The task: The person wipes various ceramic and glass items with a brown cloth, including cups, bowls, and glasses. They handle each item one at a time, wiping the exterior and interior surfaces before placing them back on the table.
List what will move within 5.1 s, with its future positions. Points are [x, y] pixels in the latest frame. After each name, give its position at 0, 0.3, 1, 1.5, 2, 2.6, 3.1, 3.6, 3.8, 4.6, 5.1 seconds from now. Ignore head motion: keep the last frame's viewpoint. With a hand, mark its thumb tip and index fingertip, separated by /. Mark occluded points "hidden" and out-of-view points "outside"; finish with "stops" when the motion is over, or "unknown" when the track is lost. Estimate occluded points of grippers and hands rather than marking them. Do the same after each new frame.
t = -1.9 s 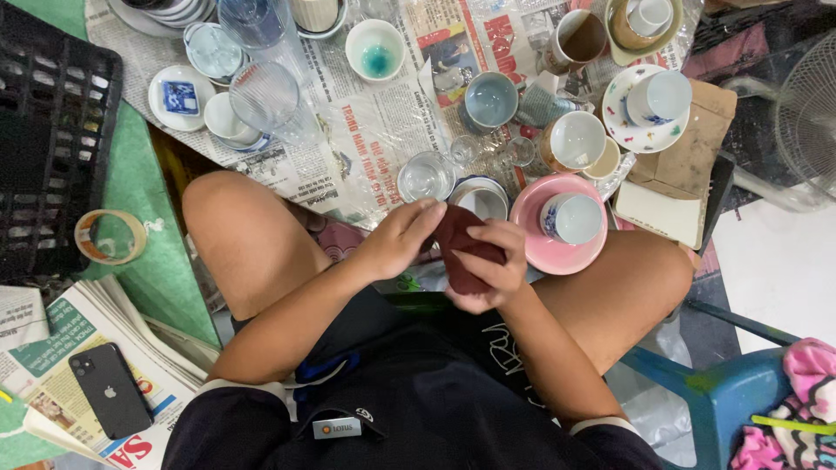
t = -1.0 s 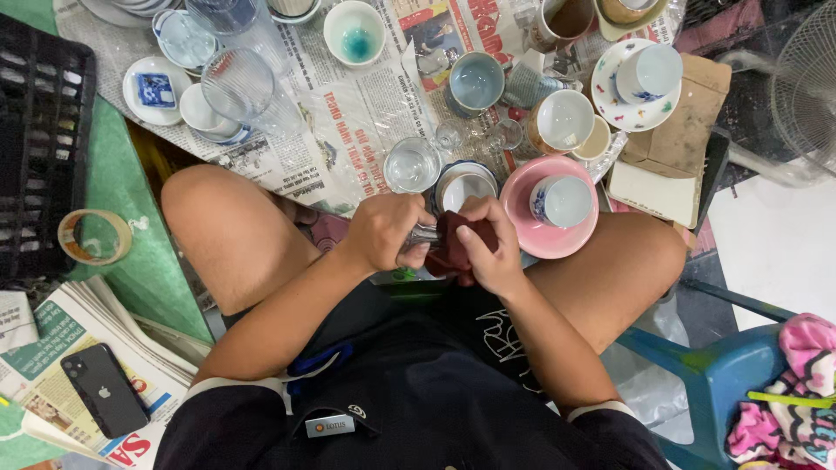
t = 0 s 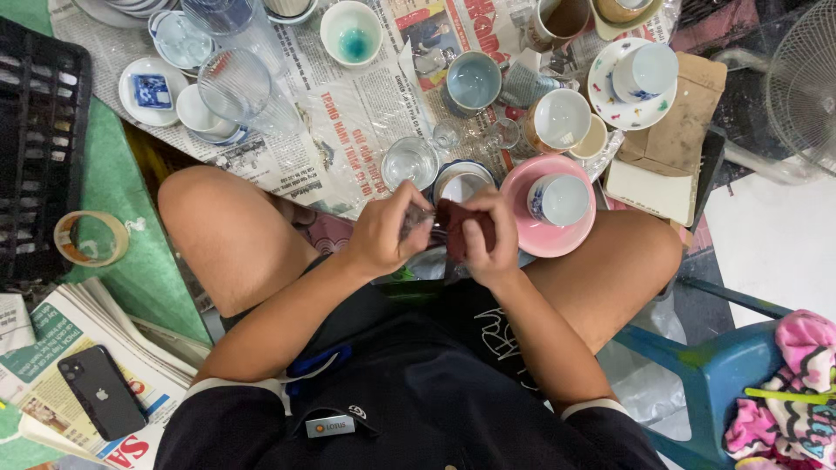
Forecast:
brown cloth: [462, 230] [445, 283] [438, 235] [483, 218] [463, 246] [479, 207] [451, 233] [441, 248] [440, 246] [433, 248] [456, 249]
small stemmed shot glass: [423, 219] [419, 247] [399, 228] [419, 217] [429, 231] [447, 228] [322, 119] [310, 42] [305, 14] outside outside
left hand: [434, 226]/[423, 211] [425, 256]/[424, 237] [404, 201]/[402, 202] [388, 175]/[406, 191] [414, 200]/[421, 212] [458, 255]/[434, 218] [346, 107]/[329, 93] unknown
right hand: [461, 222]/[463, 207] [439, 246]/[427, 258] [423, 258]/[432, 210] [526, 241]/[483, 197] [443, 243]/[462, 222] [476, 211]/[476, 179] [511, 216]/[482, 199] [499, 227]/[438, 216] [496, 224]/[442, 216] [488, 226]/[431, 224] [531, 215]/[453, 216]

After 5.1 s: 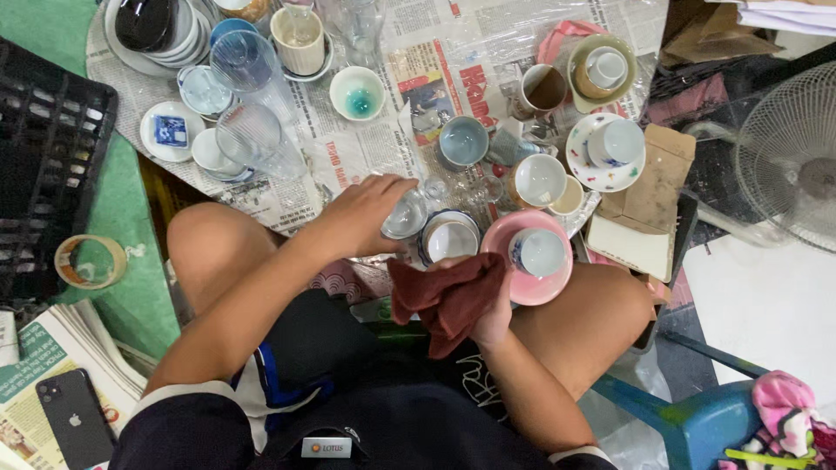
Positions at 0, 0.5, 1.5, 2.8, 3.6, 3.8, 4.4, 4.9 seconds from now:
brown cloth: [447, 298] [472, 276] [467, 276] [437, 278] [511, 231] [437, 213] [418, 277] [425, 268]
clear glass mug: [402, 213] [387, 200] [382, 195] [374, 177] [371, 223] [388, 243] [397, 271] [411, 260]
tan ceramic cup with white interior: hidden [401, 222] [386, 207] hidden hidden [372, 192] stops
left hand: [405, 249]/[415, 177] [389, 236]/[396, 171] [394, 220]/[388, 160] [403, 192]/[370, 159] [348, 231]/[380, 184] [372, 251]/[404, 219] [398, 301]/[404, 255] [375, 271]/[405, 231]
right hand: [517, 268]/[444, 266] [546, 254]/[491, 234] [537, 251]/[478, 234] [473, 239]/[426, 250] [538, 235]/[525, 205] [454, 258]/[442, 229] [425, 295]/[403, 280] [428, 298]/[407, 263]

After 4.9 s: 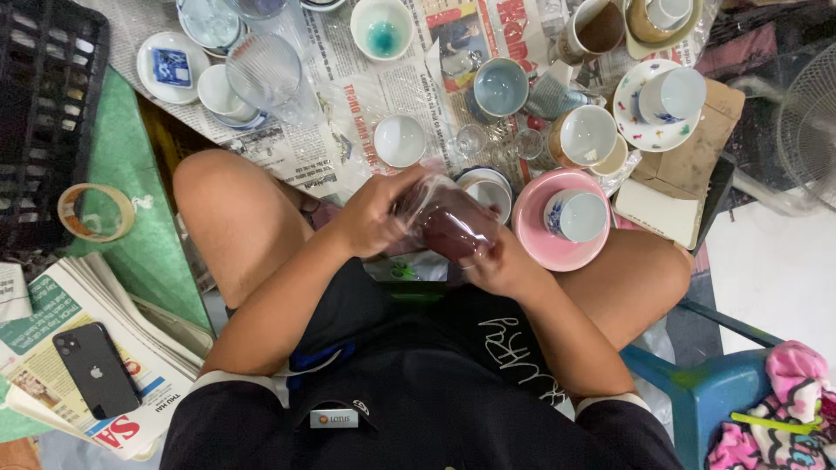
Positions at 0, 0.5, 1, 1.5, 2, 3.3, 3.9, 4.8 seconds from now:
brown cloth: [457, 227] [451, 238] [493, 227] [540, 227] [479, 252] [487, 248] [507, 252] [485, 242]
clear glass mug: [444, 218] [441, 223] [390, 194] [435, 188] [453, 223] [447, 218] [452, 213] [441, 214]
left hand: [415, 231]/[442, 187] [432, 247]/[443, 195] [360, 203]/[398, 150] [422, 235]/[446, 159] [450, 265]/[458, 184] [450, 255]/[443, 181] [441, 229]/[443, 170] [453, 238]/[442, 189]
right hand: [458, 258]/[439, 221] [458, 244]/[438, 231] [511, 223]/[481, 197] [518, 223]/[524, 139] [451, 279]/[463, 162] [464, 239]/[471, 190] [452, 247]/[472, 214] [470, 238]/[466, 186]

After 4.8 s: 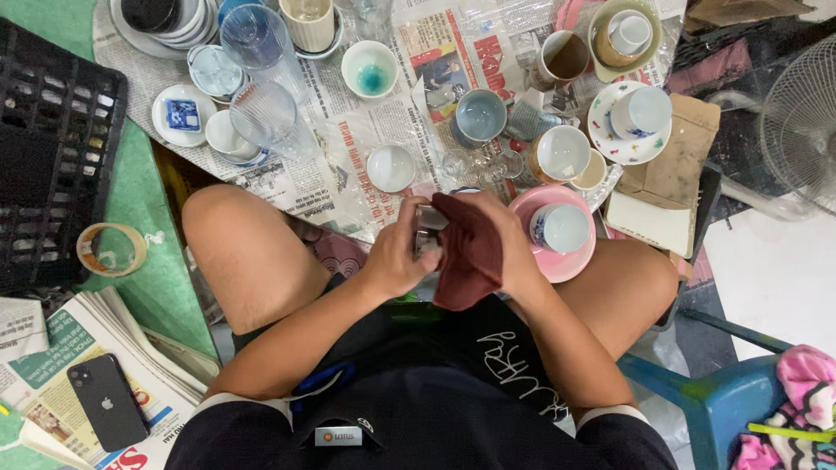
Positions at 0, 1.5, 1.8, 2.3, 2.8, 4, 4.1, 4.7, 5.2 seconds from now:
brown cloth: [468, 253] [492, 263] [490, 265] [473, 307] [445, 267] [451, 238] [452, 234] [451, 238] [454, 228]
clear glass mug: [428, 231] [413, 254] [409, 247] [429, 289] [422, 242] [388, 59] [384, 46] [376, 39] [381, 48]
left hand: [440, 253]/[429, 209] [408, 278]/[421, 220] [413, 271]/[420, 208] [425, 320]/[447, 261] [434, 266]/[429, 209] [409, 83]/[373, 15] [404, 70]/outside [396, 63]/[358, 11] [406, 106]/[388, 53]
right hand: [453, 250]/[446, 203] [447, 272]/[428, 205] [445, 259]/[425, 198] [452, 328]/[418, 281] [411, 287]/[434, 216] [472, 260]/[444, 189] [470, 261]/[443, 189] [464, 253]/[443, 190] [499, 237]/[472, 193]

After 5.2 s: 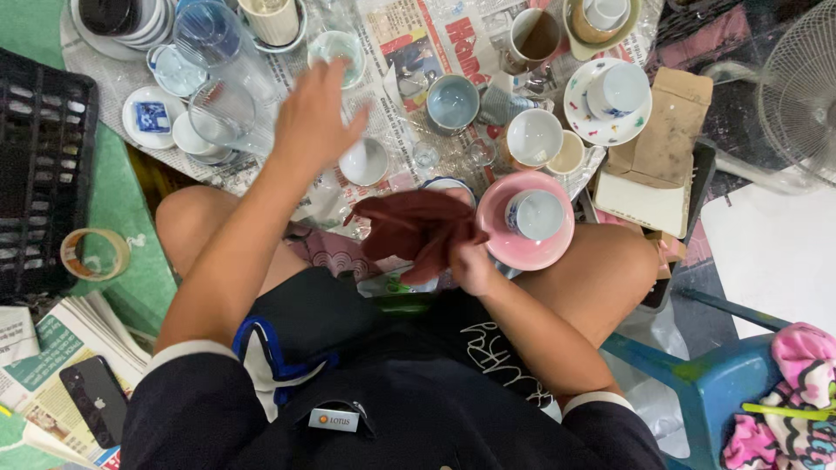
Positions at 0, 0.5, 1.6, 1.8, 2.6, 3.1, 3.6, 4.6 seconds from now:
brown cloth: [415, 231] [446, 220] [422, 191] [418, 273] [442, 291] [468, 211] [413, 241] [455, 279]
tan ceramic cup with white interior: [363, 161] [364, 164] [369, 214] [381, 231] [387, 264] [346, 215] [376, 229] [401, 260]
left hand: [366, 112]/[341, 60] [374, 195]/[363, 131] [347, 193]/[390, 184] [384, 223]/[403, 204] [406, 295]/[401, 229] [335, 222]/[360, 181] [366, 214]/[395, 202] [420, 297]/[415, 229]
right hand: [458, 239]/[436, 195] [493, 206]/[433, 187] [398, 248]/[397, 218] [412, 264]/[404, 242] [429, 240]/[414, 236] [499, 200]/[481, 177] [415, 257]/[409, 231] [446, 226]/[413, 243]

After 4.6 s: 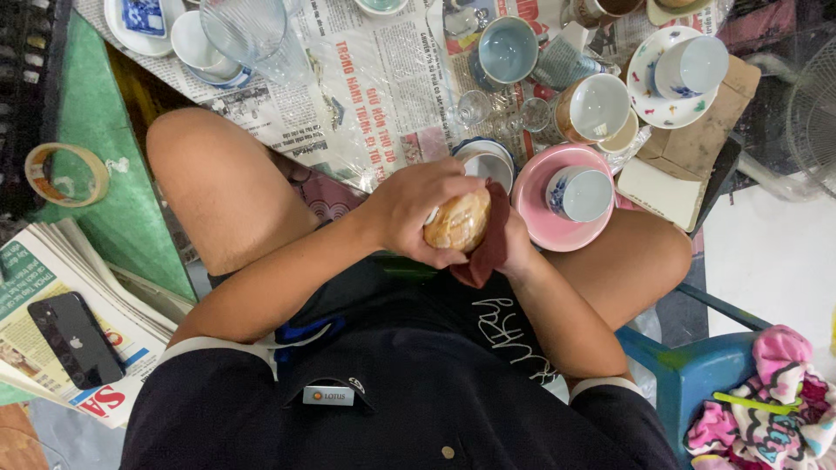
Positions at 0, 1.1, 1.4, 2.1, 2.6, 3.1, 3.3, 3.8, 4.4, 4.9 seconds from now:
brown cloth: [489, 242] [470, 195] [480, 211] [497, 243] [559, 194] [573, 196] [574, 197] [569, 163] [582, 159] [474, 192]
tan ceramic cup with white interior: [457, 219] [443, 187] [457, 202] [459, 229] [374, 94] [360, 64] [360, 54] [345, 50] stops
small stemmed shot glass: [473, 107] [473, 107] [473, 107] [473, 107] [473, 107] [473, 107] [473, 107] [457, 86] [434, 58] [431, 198]
left hand: [461, 260]/[475, 186] [432, 151]/[477, 165] [456, 195]/[475, 175] [445, 263]/[477, 204] [397, 119]/[363, 33] [379, 84]/[343, 15] [380, 74]/[341, 10] [449, 119]/[467, 60] [452, 88]/[451, 51] [449, 208]/[446, 178]
right hand: [490, 184]/[448, 196] [451, 213]/[453, 198] [458, 232]/[458, 213] [475, 196]/[446, 194] [594, 178]/[567, 132] [593, 180]/[570, 128] [610, 181]/[592, 125] [607, 168]/[604, 102] [588, 189]/[618, 114] [463, 205]/[483, 144]

